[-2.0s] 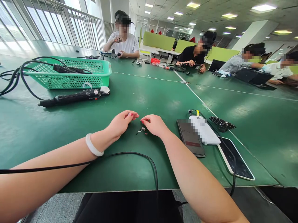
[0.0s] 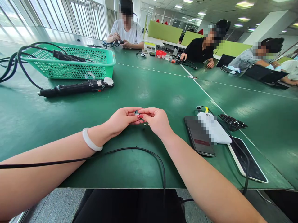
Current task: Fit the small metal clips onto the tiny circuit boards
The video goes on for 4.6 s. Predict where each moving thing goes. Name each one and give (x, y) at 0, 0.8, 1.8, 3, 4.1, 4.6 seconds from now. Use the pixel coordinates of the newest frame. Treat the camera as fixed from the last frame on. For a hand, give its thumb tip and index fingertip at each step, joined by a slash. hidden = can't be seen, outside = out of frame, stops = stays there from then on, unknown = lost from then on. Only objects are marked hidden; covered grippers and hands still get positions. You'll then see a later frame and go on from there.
right hand: (140, 115)/(138, 113) (143, 110)/(142, 116) (142, 113)/(142, 117) (148, 125)/(147, 124) (142, 114)/(138, 115) (150, 124)/(150, 124)

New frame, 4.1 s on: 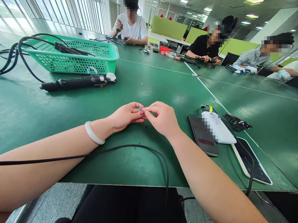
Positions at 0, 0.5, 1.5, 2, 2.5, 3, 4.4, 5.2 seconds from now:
tiny blue circuit board: (141, 110) (144, 112) (144, 113) (145, 114) (145, 116) (144, 117) (143, 109) (143, 108)
tiny black plastic piece: (147, 126) (147, 126) (147, 126) (147, 126) (147, 126) (147, 126) (146, 111) (147, 110)
left hand: (145, 113)/(143, 110) (143, 114)/(144, 109) (144, 115)/(143, 110) (145, 116)/(146, 112) (147, 116)/(149, 116) (147, 117)/(148, 118) (145, 113)/(141, 108) (146, 113)/(141, 107)
right hand: (146, 111)/(142, 112) (153, 122)/(153, 121) (155, 122)/(155, 123) (155, 116)/(152, 119) (153, 111)/(146, 117) (154, 111)/(144, 118) (148, 112)/(147, 112) (149, 109)/(150, 110)

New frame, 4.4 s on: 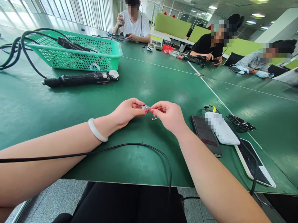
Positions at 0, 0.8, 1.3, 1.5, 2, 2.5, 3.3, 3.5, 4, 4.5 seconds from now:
rectangular metal clip: (154, 118) (154, 118) (154, 118) (155, 115) (157, 118) (156, 116) (148, 112) (148, 112) hidden hidden
left hand: (149, 111)/(144, 106) (149, 112)/(144, 105) (147, 111)/(144, 107) (147, 113)/(144, 107) (148, 113)/(144, 107) (148, 115)/(144, 107) (147, 117)/(145, 110) stops
right hand: (152, 111)/(151, 111) (153, 107)/(154, 108) (157, 116)/(154, 119) (161, 113)/(156, 116) (157, 114)/(152, 113) (162, 114)/(158, 118) (152, 111)/(149, 114) (151, 112)/(149, 109) (149, 114)/(146, 111) (152, 111)/(149, 108)

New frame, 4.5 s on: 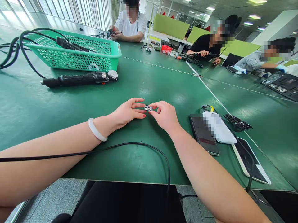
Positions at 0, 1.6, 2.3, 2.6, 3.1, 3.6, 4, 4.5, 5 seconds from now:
tiny blue circuit board: (148, 108) (57, 111) hidden hidden hidden hidden hidden hidden hidden
tiny blue circuit board: hidden hidden hidden hidden hidden (142, 115) (143, 111) stops
left hand: (145, 117)/(144, 102) (56, 108)/(58, 112) (56, 109)/(61, 109) (50, 101)/(53, 98) (149, 110)/(152, 109) (144, 109)/(149, 111) (146, 111)/(149, 108) (151, 115)/(151, 108) (150, 112)/(150, 107)
right hand: (150, 111)/(148, 108) (153, 107)/(151, 105) (153, 108)/(150, 107) (153, 109)/(150, 109) (155, 109)/(151, 109) (154, 128)/(154, 123) (152, 121)/(150, 119) (150, 109)/(150, 110) (150, 110)/(148, 111)

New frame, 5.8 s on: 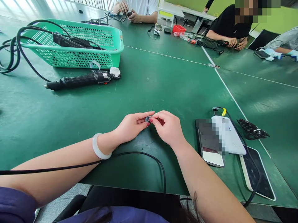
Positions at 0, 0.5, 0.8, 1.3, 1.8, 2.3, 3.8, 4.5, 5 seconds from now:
left hand: (151, 124)/(154, 113) (151, 123)/(155, 114) (145, 115)/(150, 111) (151, 122)/(150, 118) (151, 124)/(150, 117) (145, 114)/(147, 111) (153, 122)/(156, 121) (153, 122)/(156, 120) (147, 115)/(147, 112)
right hand: (153, 118)/(151, 123) (155, 118)/(158, 118) (159, 127)/(158, 125) (155, 119)/(152, 120) (151, 118)/(150, 121) (167, 137)/(163, 132) (158, 121)/(151, 126) (160, 119)/(153, 125) (152, 127)/(151, 130)

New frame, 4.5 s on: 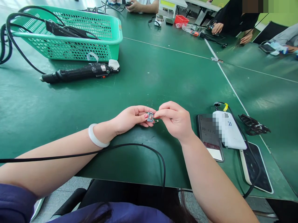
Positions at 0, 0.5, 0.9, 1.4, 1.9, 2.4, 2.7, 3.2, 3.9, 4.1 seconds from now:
tiny blue circuit board: (150, 117) (147, 109) (148, 110) (148, 110) (147, 110) (147, 109) (147, 109) (148, 112) stops
rectangular metal clip: (156, 121) (156, 121) (156, 121) (156, 121) (158, 116) (155, 117) (155, 117) (151, 113) stops
tiny black plastic piece: hidden (150, 124) (151, 112) hidden hidden hidden hidden hidden hidden hidden
left hand: (153, 116)/(156, 114) (147, 109)/(147, 105) (150, 113)/(146, 109) (150, 113)/(148, 106) (149, 111)/(150, 104) (149, 112)/(149, 104) (149, 112)/(149, 104) (152, 116)/(152, 109) stops
right hand: (160, 113)/(153, 119) (152, 121)/(151, 124) (153, 112)/(152, 114) (158, 114)/(156, 112) (163, 116)/(159, 117) (163, 115)/(156, 114) (159, 115)/(155, 118) (157, 111)/(153, 115) (156, 112)/(151, 114) (157, 113)/(152, 110)

